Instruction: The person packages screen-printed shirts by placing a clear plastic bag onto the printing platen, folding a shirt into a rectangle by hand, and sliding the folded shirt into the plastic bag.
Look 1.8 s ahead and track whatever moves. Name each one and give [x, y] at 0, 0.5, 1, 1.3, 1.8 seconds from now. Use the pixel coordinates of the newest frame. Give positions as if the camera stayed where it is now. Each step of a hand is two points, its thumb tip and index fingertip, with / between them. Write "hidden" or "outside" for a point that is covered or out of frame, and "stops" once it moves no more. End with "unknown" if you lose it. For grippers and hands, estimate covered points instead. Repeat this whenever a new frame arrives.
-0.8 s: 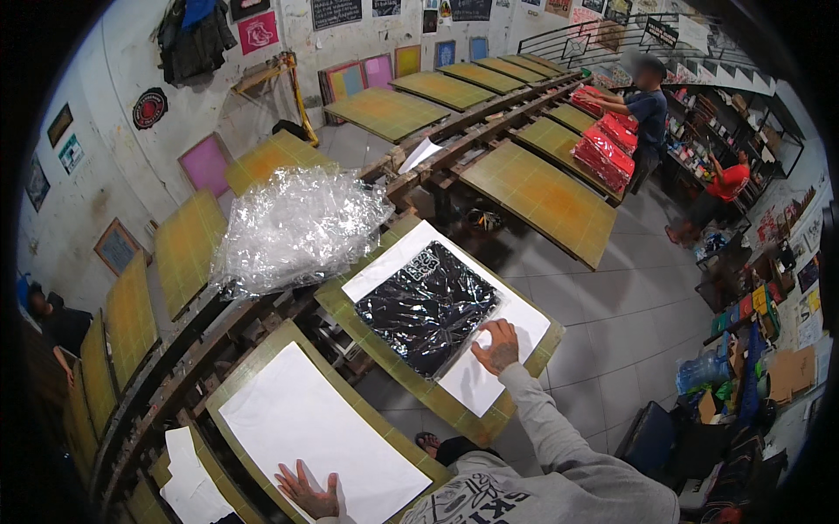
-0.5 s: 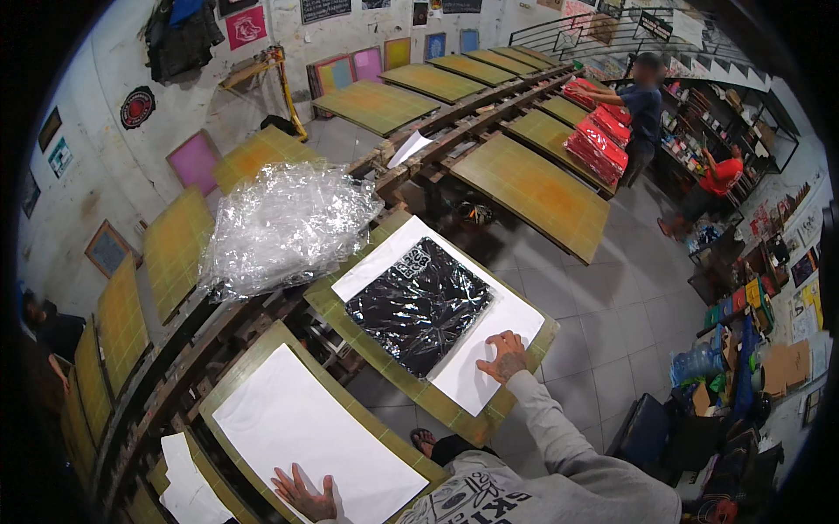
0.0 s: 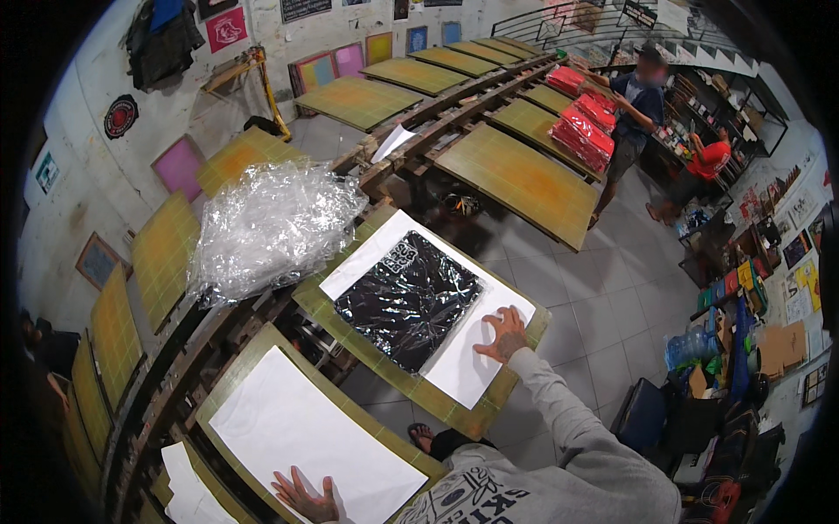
right hand: [477, 350]/[485, 321] [484, 350]/[494, 314] [480, 349]/[491, 315] [464, 350]/[471, 328] [500, 355]/[500, 339]

